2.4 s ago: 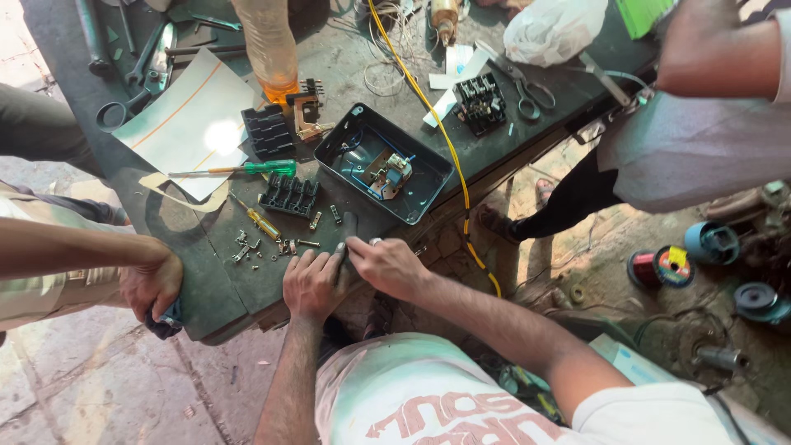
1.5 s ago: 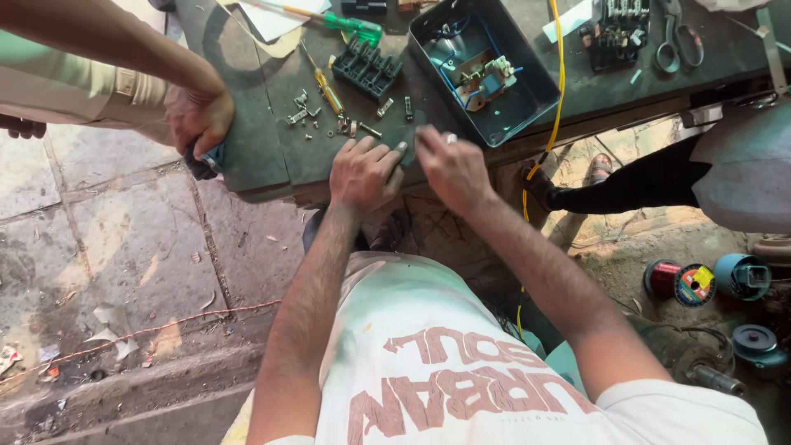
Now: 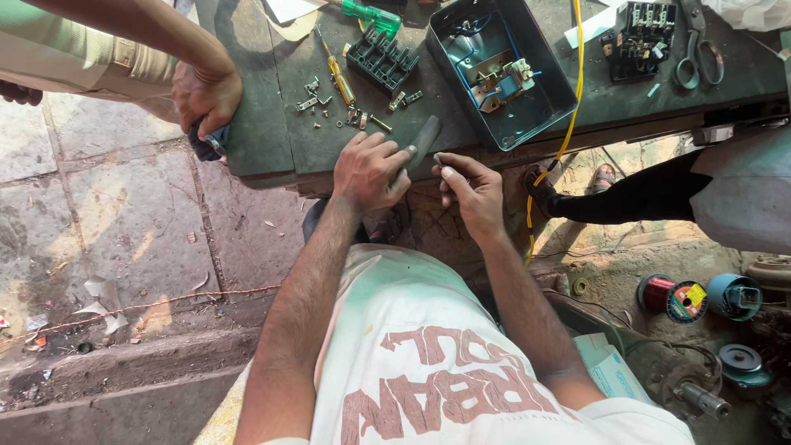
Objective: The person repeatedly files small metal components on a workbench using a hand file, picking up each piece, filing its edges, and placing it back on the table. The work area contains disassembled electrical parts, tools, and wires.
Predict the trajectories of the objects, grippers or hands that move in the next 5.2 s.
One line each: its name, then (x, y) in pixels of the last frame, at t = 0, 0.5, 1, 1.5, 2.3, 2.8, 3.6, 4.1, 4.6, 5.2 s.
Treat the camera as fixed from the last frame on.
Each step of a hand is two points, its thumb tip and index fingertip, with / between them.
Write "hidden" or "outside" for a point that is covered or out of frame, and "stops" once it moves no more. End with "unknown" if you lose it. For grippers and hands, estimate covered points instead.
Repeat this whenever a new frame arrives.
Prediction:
small metal contact strip: (439, 161) (423, 158) hidden hidden (423, 167) (435, 167) hidden hidden hidden hidden
left hand: (402, 171)/(407, 154) (410, 160)/(417, 143) (411, 166)/(412, 155) (411, 167)/(414, 152) (408, 165)/(414, 146) (407, 166)/(412, 153) (408, 167)/(417, 142) (408, 171)/(414, 151) stops
right hand: (445, 170)/(439, 157) (427, 167)/(430, 156) (433, 172)/(431, 163) (438, 171)/(433, 157) (436, 172)/(431, 162) (438, 174)/(441, 170) (427, 165)/(431, 159) (430, 164)/(433, 161) (430, 161)/(435, 164) (428, 169)/(430, 165)

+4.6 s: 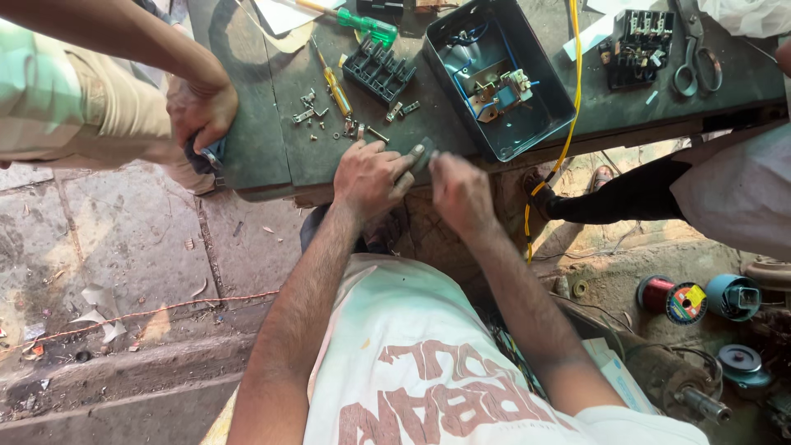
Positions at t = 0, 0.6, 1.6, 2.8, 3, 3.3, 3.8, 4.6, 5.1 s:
right hand: (431, 161)/(436, 163) (428, 169)/(431, 165) (431, 160)/(434, 159) (447, 164)/(446, 163) (428, 171)/(432, 162) (429, 179)/(430, 166) (428, 177)/(427, 162) (433, 177)/(427, 161) (436, 179)/(428, 165)

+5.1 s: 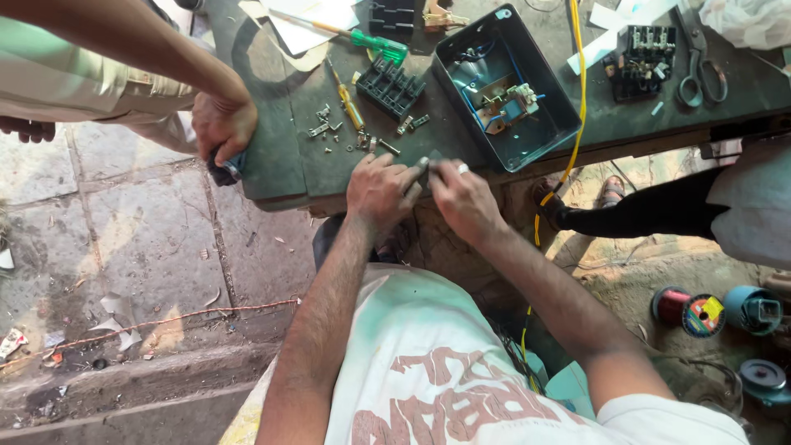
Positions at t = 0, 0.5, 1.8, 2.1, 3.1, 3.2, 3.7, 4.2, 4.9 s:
small metal contact strip: hidden hidden hidden hidden hidden hidden hidden (441, 196) (426, 161)
right hand: (441, 190)/(433, 176) (440, 199)/(433, 189) (428, 190)/(429, 181) (433, 188)/(435, 180) (435, 186)/(436, 177) (435, 186)/(434, 175) (435, 185)/(434, 179) (459, 192)/(441, 187) (418, 141)/(428, 126)

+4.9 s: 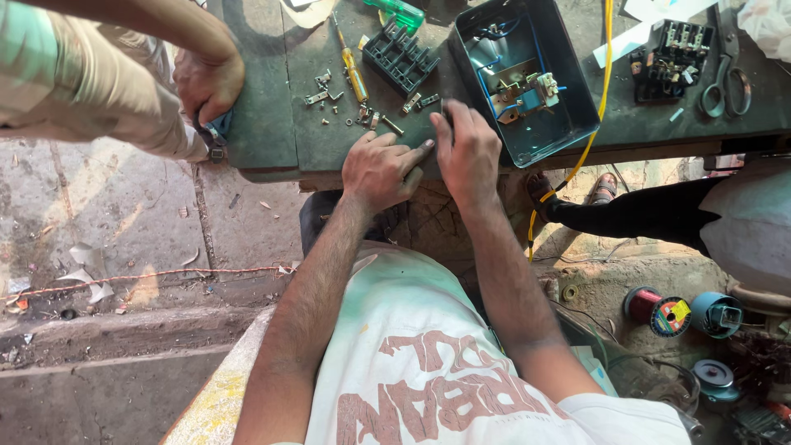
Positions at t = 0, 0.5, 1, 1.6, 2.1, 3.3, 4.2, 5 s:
small metal contact strip: (436, 138) (426, 108) (417, 96) hidden hidden (415, 102) stops
small metal contact strip: hidden hidden hidden (361, 108) hidden hidden (333, 103) (447, 153)
left hand: (416, 167)/(428, 144) (419, 169)/(430, 143) (416, 171)/(410, 165) (418, 168)/(415, 151) (410, 175)/(415, 158) (416, 166)/(427, 140) (419, 169)/(417, 160) (415, 166)/(427, 143)
right hand: (432, 117)/(445, 101) (443, 100)/(435, 108) (406, 117)/(403, 99) (349, 114)/(356, 101) (346, 80)/(336, 63) (660, 255)/(683, 259) (349, 118)/(345, 107) (446, 156)/(446, 149)

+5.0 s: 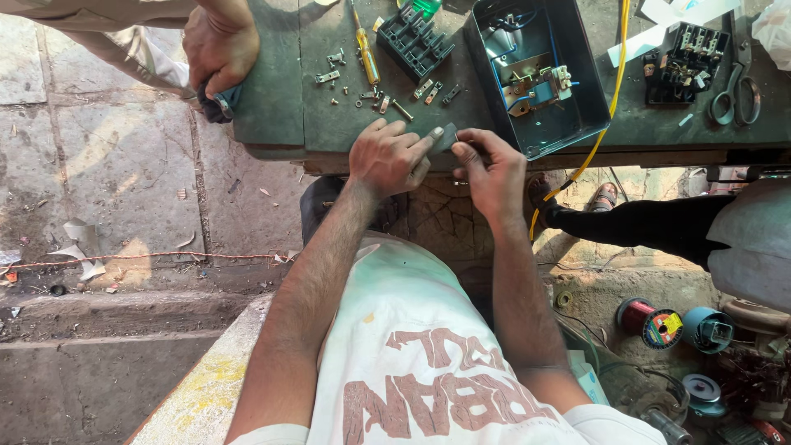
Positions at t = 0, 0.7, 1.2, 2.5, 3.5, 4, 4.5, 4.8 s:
flat metal hand file: (442, 138) (431, 146) (424, 136) (447, 116) (434, 133) (431, 136) stops
small metal contact strip: (457, 141) (442, 134) (431, 129) (453, 96) hidden hidden hidden hidden
left hand: (423, 154)/(436, 131) (424, 150)/(429, 128) (413, 144)/(416, 114) (437, 120)/(443, 95) (410, 145)/(420, 136) (414, 149)/(418, 139) stops
right hand: (456, 144)/(456, 137) (453, 151)/(446, 134) (435, 141)/(436, 134) (465, 118)/(457, 113) (448, 128)/(449, 125) stops

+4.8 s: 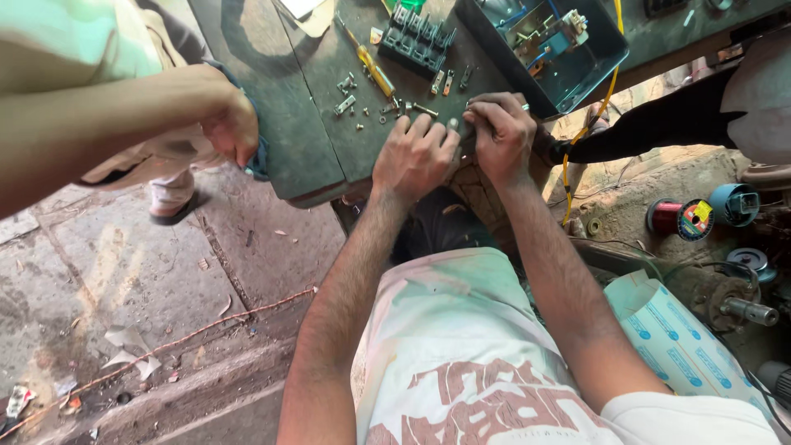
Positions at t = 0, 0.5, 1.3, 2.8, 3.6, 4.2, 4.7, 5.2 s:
flat metal hand file: (463, 133) (464, 129) (467, 140) (465, 154) (466, 138) (464, 138) (467, 120) (465, 132)
small metal contact strip: hidden (470, 112) (475, 117) (463, 138) hidden hidden hidden (491, 103)
right hand: (472, 117)/(473, 113) (472, 113)/(475, 106) (475, 123)/(479, 116) (480, 123)/(474, 117) (479, 128)/(476, 122) (479, 117)/(474, 111) (475, 108)/(473, 103) (505, 98)/(495, 102)

